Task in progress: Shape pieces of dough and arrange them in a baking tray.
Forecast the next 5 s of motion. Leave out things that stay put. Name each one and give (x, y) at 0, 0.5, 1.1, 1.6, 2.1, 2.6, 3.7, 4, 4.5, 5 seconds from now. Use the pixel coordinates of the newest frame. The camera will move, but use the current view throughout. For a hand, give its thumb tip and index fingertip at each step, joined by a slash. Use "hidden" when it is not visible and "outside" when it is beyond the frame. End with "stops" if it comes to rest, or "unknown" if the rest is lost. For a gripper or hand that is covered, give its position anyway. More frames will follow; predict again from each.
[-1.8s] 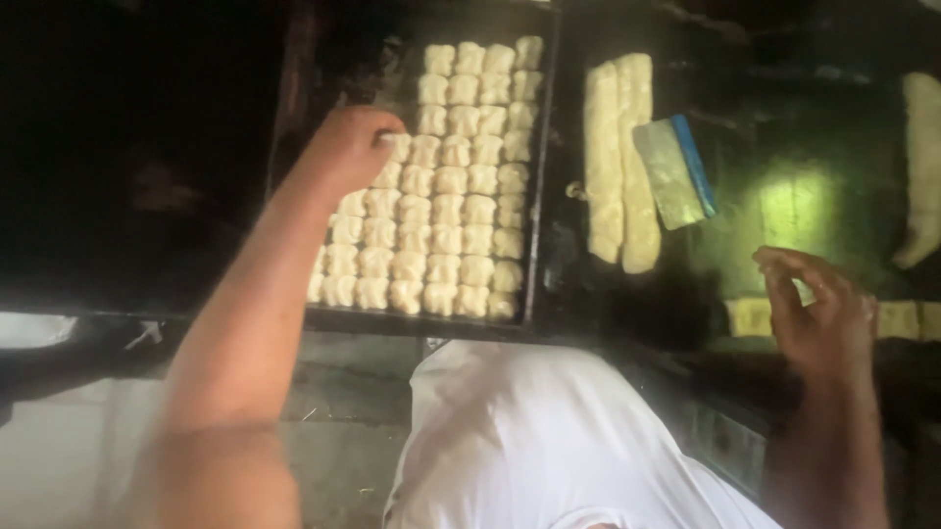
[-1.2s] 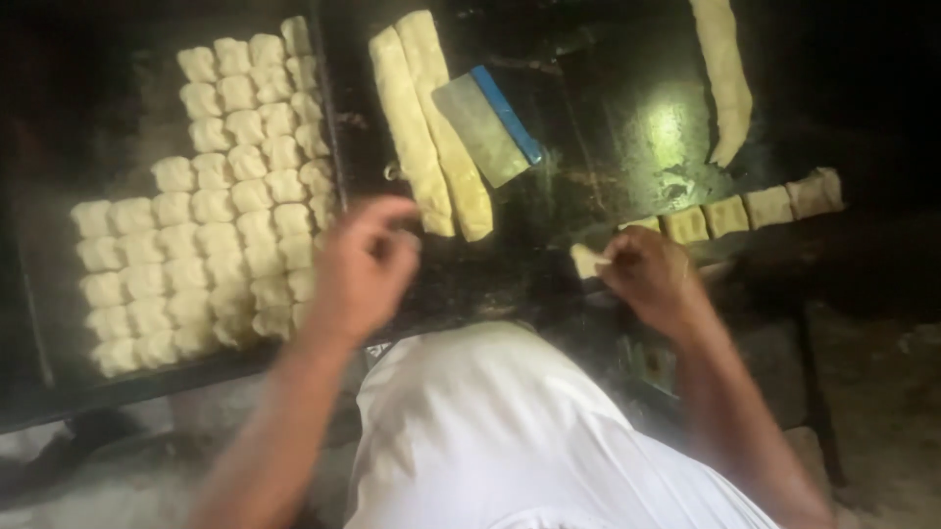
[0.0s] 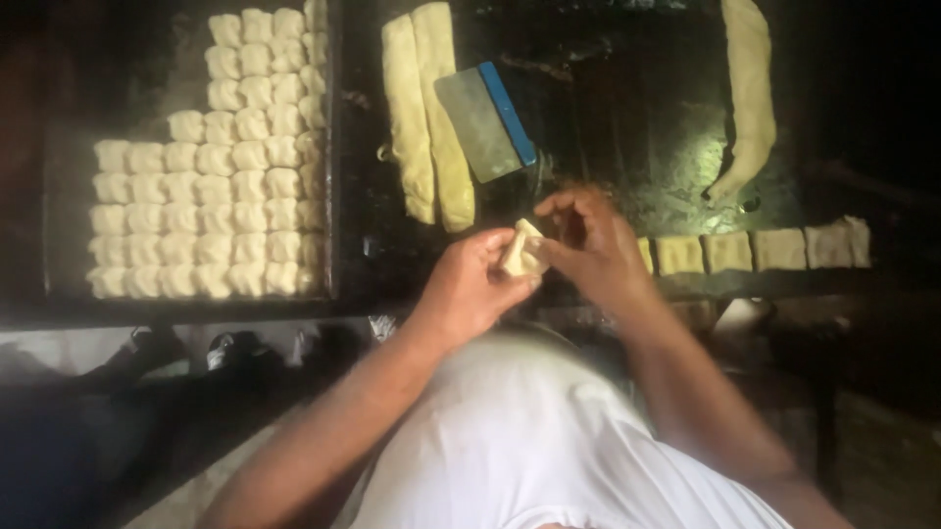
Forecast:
small dough piece: (522, 248) (510, 261) (515, 262) (474, 247) (475, 276) (415, 276) (164, 96) (181, 91) (151, 98) (151, 98)
small dough piece: (640, 256) (640, 256) (640, 256) (640, 256) (640, 256) (640, 256) (640, 256) (640, 256) (622, 261) (519, 263)
left hand: (535, 278)/(537, 248) (500, 252)/(514, 238) (516, 282)/(503, 235) (483, 255)/(490, 233) (421, 258)/(394, 184) (233, 291)/(211, 253) (185, 89)/(187, 76) (189, 81)/(196, 76) (268, 117)/(255, 82) (507, 271)/(530, 260)
right hand: (536, 242)/(541, 216) (512, 285)/(517, 257) (533, 246)/(528, 233) (516, 280)/(510, 270) (492, 269)/(490, 258) (446, 279)/(447, 247) (470, 188)/(465, 172) (602, 208)/(600, 194) (640, 260)/(643, 244) (534, 266)/(531, 245)

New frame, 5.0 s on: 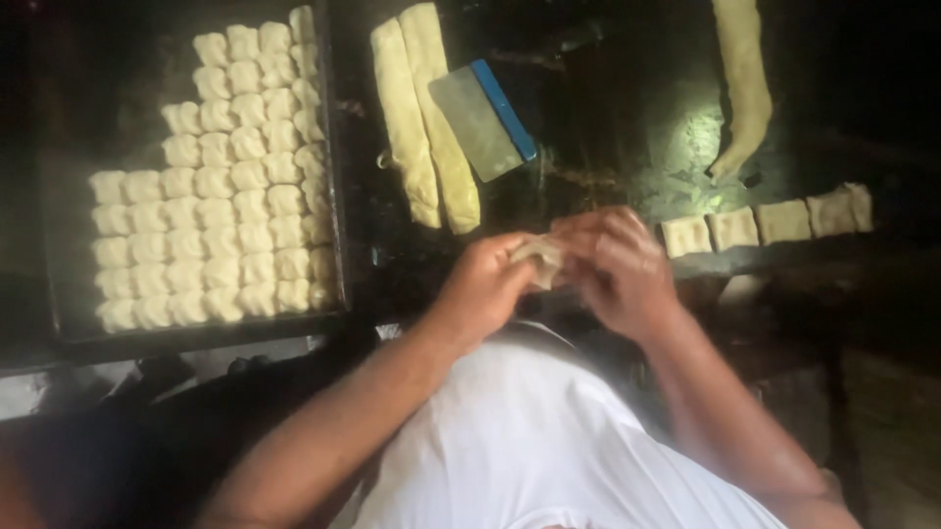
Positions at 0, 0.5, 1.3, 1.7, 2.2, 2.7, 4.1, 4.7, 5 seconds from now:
small dough piece: (541, 259) (543, 265) (509, 248) (504, 249) (479, 253) (484, 252) (482, 273) (109, 115) (95, 117)
left hand: (536, 269)/(557, 256) (543, 270)/(543, 260) (512, 264)/(517, 242) (502, 260)/(507, 235) (477, 256)/(486, 234) (479, 261)/(495, 247) (269, 303)/(248, 264) (165, 347)/(131, 314) (137, 355)/(107, 329)
right hand: (563, 262)/(560, 241) (564, 249)/(558, 242) (514, 295)/(524, 275) (530, 292)/(525, 273) (729, 183)/(727, 178) (500, 298)/(492, 265) (486, 283)/(476, 243) (132, 137)/(93, 96) (132, 72)/(129, 65)

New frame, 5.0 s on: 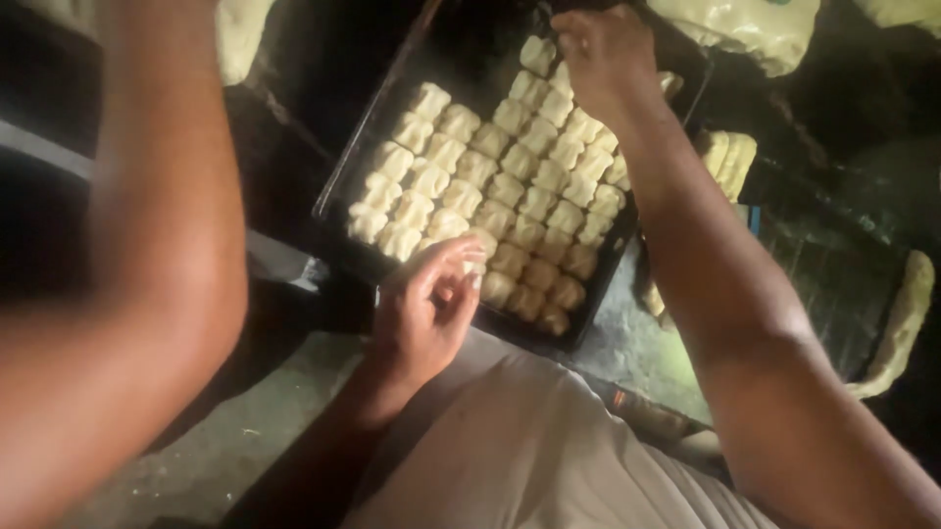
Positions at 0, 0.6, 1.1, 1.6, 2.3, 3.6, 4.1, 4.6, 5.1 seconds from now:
small dough piece: hidden hidden hidden (805, 425) (696, 372) (728, 396) (782, 407) (741, 382) (708, 387)
left hand: (477, 275)/(477, 239) (473, 284)/(474, 251) (497, 280)/(501, 254) (680, 331)/(694, 311) (688, 366)/(697, 359) (723, 377)/(731, 383) (761, 421)/(745, 413) (730, 382)/(734, 367) (685, 377)/(685, 367)
right hand: (566, 30)/(559, 20) (543, 29)/(548, 10) (759, 158)/(761, 157) (816, 438)/(829, 416) (861, 393)/(872, 386) (708, 412)/(737, 394) (773, 408)/(764, 381) (708, 413)/(738, 397) (722, 397)/(731, 370)

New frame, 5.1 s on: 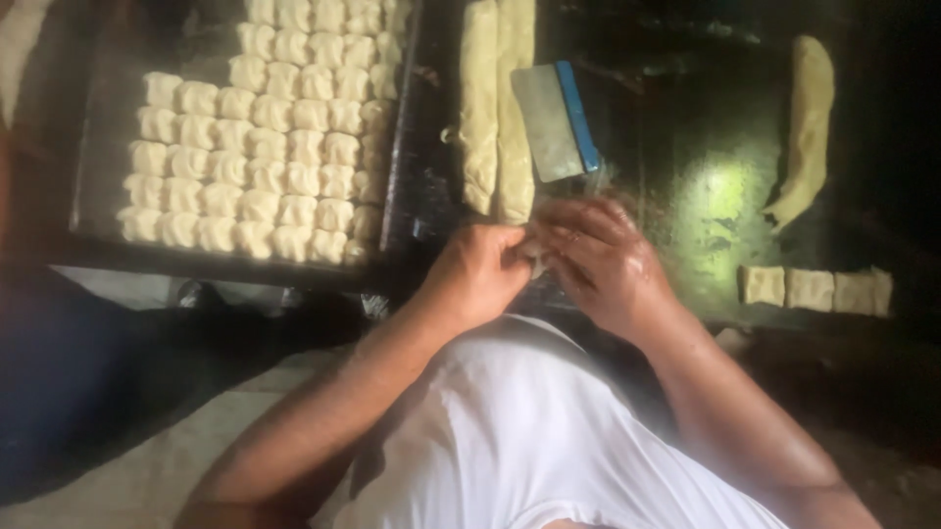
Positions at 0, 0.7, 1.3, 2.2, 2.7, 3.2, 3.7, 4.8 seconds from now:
small dough piece: (532, 256) (505, 254) outside outside stops
small dough piece: (763, 285) (763, 285) (763, 285) (763, 285) (716, 255) (554, 276) (530, 247) (510, 241)
left hand: (530, 257)/(534, 247) (322, 250)/(302, 199) (222, 257)/(205, 223) (245, 233)/(239, 201) (473, 241)/(485, 210) (551, 271)/(558, 260) (529, 243)/(535, 231) (497, 230)/(503, 222)
right hand: (554, 261)/(543, 231) (515, 264)/(510, 234) outside (440, 43)/(429, 26) (745, 253)/(750, 227) (723, 230)/(724, 216) (710, 248)/(695, 246) (526, 250)/(524, 239)

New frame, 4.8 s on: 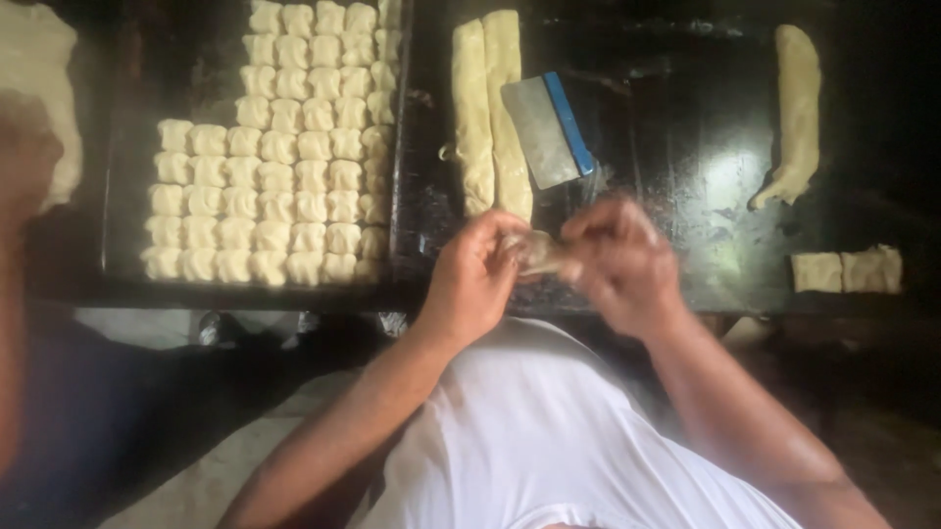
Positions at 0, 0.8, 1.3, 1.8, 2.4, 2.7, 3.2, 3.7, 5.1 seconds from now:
small dough piece: (535, 253) (508, 254) (461, 277) (458, 286) (132, 168) (67, 154) (201, 108) hidden (225, 119)
small dough piece: (816, 272) (816, 272) (816, 272) (816, 272) (816, 272) (816, 272) (816, 272) (827, 277) (609, 286)
left hand: (526, 246)/(531, 237) (518, 261)/(529, 241) (463, 277)/(441, 234) (291, 291)/(270, 258) (181, 275)/(151, 255) (148, 175)/(141, 153) (196, 105)/(210, 93) (286, 113)/(282, 89) (611, 313)/(594, 258)
right hand: (556, 264)/(553, 253) (539, 288)/(539, 270) (495, 263)/(494, 248) (499, 280)/(489, 256) (178, 165)/(163, 120) (294, 140)/(280, 120) (601, 227)/(595, 212) (859, 275)/(868, 253) (622, 274)/(614, 264)

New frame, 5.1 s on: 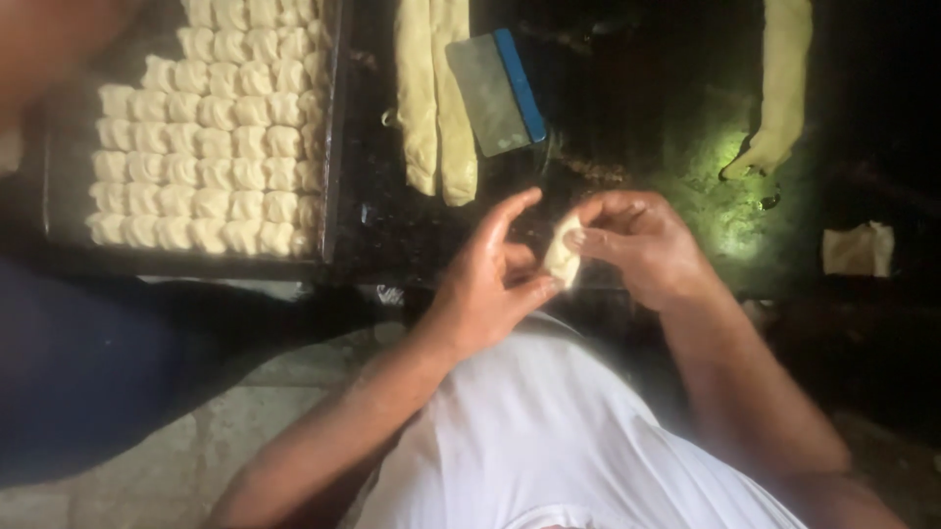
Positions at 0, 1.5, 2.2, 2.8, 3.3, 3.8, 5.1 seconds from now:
small dough piece: (563, 251) (471, 264) (50, 100) (159, 71) hidden hidden (111, 108)
small dough piece: (857, 250) (857, 250) (857, 250) (857, 250) (857, 250) (866, 278) (569, 271)
left hand: (555, 277)/(539, 220) (222, 255)/(184, 213) (79, 156)/(59, 129) (163, 81)/(177, 50) (140, 71)/(172, 50) unknown
right hand: (573, 238)/(566, 228) (474, 275)/(467, 244) (190, 90)/(177, 70) (525, 178)/(518, 168) (654, 235)/(652, 210) (880, 291)/(889, 266) (590, 270)/(593, 254)

